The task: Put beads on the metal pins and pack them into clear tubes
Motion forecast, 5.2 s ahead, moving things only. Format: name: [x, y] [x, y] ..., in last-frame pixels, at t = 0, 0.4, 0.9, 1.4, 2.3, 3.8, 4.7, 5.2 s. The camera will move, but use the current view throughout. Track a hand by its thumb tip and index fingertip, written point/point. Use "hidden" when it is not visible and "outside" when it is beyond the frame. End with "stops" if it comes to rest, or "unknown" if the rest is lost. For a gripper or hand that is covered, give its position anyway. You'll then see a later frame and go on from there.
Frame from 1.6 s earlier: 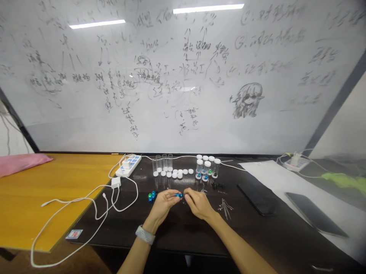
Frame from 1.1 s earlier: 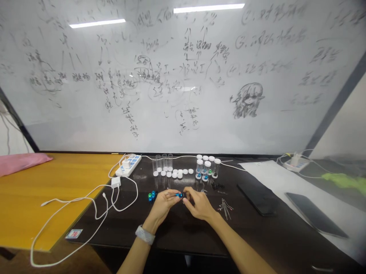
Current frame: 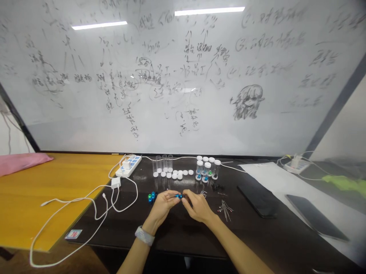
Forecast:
blue bead on a metal pin: [179, 196] [180, 196] [179, 196] [179, 196] [179, 197] [186, 190] [180, 192] [177, 194]
clear tube: [155, 167] [155, 167] [155, 167] [155, 167] [155, 167] [157, 169] [175, 195] [176, 193]
left hand: [180, 199]/[178, 194] [180, 199]/[178, 194] [180, 200]/[179, 194] [180, 199]/[178, 194] [179, 196]/[179, 192] [159, 176]/[157, 174] [177, 199]/[176, 191] [177, 198]/[175, 191]
right hand: [184, 199]/[183, 199] [184, 200]/[183, 198] [184, 198]/[183, 200] [184, 197]/[183, 200] [181, 197]/[182, 203] [189, 186]/[188, 187] [191, 185]/[186, 185] [189, 188]/[186, 189]

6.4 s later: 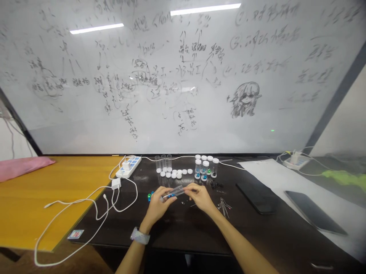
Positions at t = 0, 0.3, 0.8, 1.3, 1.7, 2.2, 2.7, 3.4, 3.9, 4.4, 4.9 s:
clear tube: [173, 193] [174, 193] [173, 196] [170, 201] [171, 201] [177, 197] [176, 196] [174, 192] [174, 190] [177, 190] [178, 191]
white tube cap: [179, 176] [179, 176] [179, 176] [179, 176] [179, 176] [179, 176] [179, 176] [179, 176] [183, 182] [184, 185] [184, 186]
small metal hex key: [193, 205] [193, 205] [193, 205] [193, 205] [191, 204] [182, 188] hidden hidden hidden hidden hidden
left hand: [175, 197]/[174, 191] [175, 197]/[174, 191] [177, 200]/[176, 194] [177, 198]/[174, 194] [180, 206]/[177, 193] [182, 210]/[180, 191] [181, 208]/[178, 190] [177, 201]/[175, 191] [173, 197]/[172, 190] stops
right hand: [184, 191]/[182, 190] [183, 193]/[178, 192] [180, 198]/[175, 198] [193, 198]/[191, 198] [197, 202]/[195, 205] [185, 188]/[182, 189] [178, 185]/[181, 185] [185, 182]/[183, 176] [182, 185]/[183, 181] [185, 189]/[183, 182] [185, 189]/[182, 184]

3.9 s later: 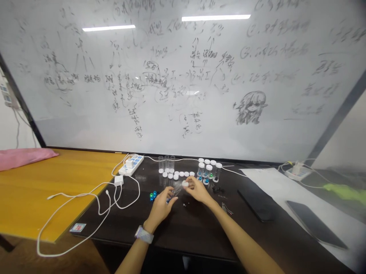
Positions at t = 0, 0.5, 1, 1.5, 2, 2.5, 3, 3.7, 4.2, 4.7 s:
blue bead on a metal pin: hidden hidden hidden hidden [185, 193] [214, 180] stops
clear tube: [176, 190] [180, 190] [181, 191] [180, 191] [190, 186] [217, 174] [213, 175] stops
white tube cap: [185, 183] [187, 186] [187, 188] [185, 186] [198, 176] [219, 167] [215, 167] stops
left hand: [176, 197]/[174, 190] [174, 196]/[178, 187] [175, 196]/[180, 188] [177, 197]/[181, 189] [180, 201]/[177, 185] [180, 200]/[180, 198] [180, 200]/[180, 199] [176, 197]/[178, 197] [152, 201]/[153, 194] [152, 197]/[151, 196]
right hand: [184, 187]/[185, 182] [188, 191]/[186, 183] [188, 191]/[185, 185] [186, 187]/[182, 183] [195, 181]/[195, 173] [218, 171]/[219, 164] [214, 171]/[213, 166] [211, 168]/[207, 165] [193, 199]/[190, 201] [197, 192]/[194, 193]

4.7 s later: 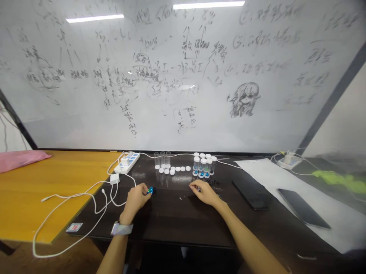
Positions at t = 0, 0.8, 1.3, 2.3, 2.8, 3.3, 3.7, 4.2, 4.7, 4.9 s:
blue bead: [150, 190] [169, 197] [172, 191] [176, 194] [177, 195] [178, 196] [174, 192] stops
long metal pin: hidden [221, 199] [206, 174] [179, 185] [178, 187] [178, 188] [173, 185] stops
left hand: [149, 194]/[147, 193] [172, 198]/[171, 195] [175, 195]/[173, 190] [179, 198]/[178, 192] [179, 199]/[178, 193] [180, 200]/[179, 193] [176, 194]/[175, 190] stops
right hand: [192, 186]/[190, 187] [223, 201]/[226, 204] [209, 178]/[206, 175] [182, 178]/[179, 181] [180, 179]/[178, 183] [178, 182]/[175, 185] [186, 190]/[185, 192] [186, 196]/[185, 198] [175, 191]/[176, 193] [176, 188]/[176, 191]

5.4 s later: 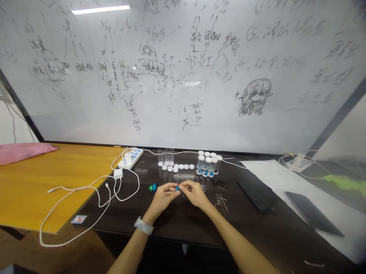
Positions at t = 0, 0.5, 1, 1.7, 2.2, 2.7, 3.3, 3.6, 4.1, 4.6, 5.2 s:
small metal hex key: hidden hidden hidden hidden [199, 189] [198, 190] [185, 187] [183, 187] [181, 186] [182, 187] hidden
right hand: [180, 186]/[179, 188] [179, 188]/[179, 190] [179, 186]/[178, 191] [179, 186]/[175, 190] [202, 186]/[201, 188] [202, 191]/[201, 194] [186, 188]/[183, 184] [184, 186]/[182, 185] [183, 186]/[180, 185] [182, 187]/[180, 188] [181, 187]/[181, 189]

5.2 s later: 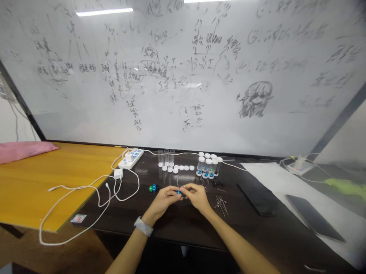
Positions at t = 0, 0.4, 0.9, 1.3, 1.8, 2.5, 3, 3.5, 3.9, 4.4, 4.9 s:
right hand: [181, 188]/[181, 190] [180, 190]/[180, 189] [180, 191]/[180, 190] [179, 191]/[181, 191] [181, 191]/[180, 192] [182, 191]/[182, 193] [181, 190]/[184, 195] [184, 188]/[183, 200] [185, 185]/[186, 201] [185, 185]/[187, 204] [187, 185]/[190, 196]

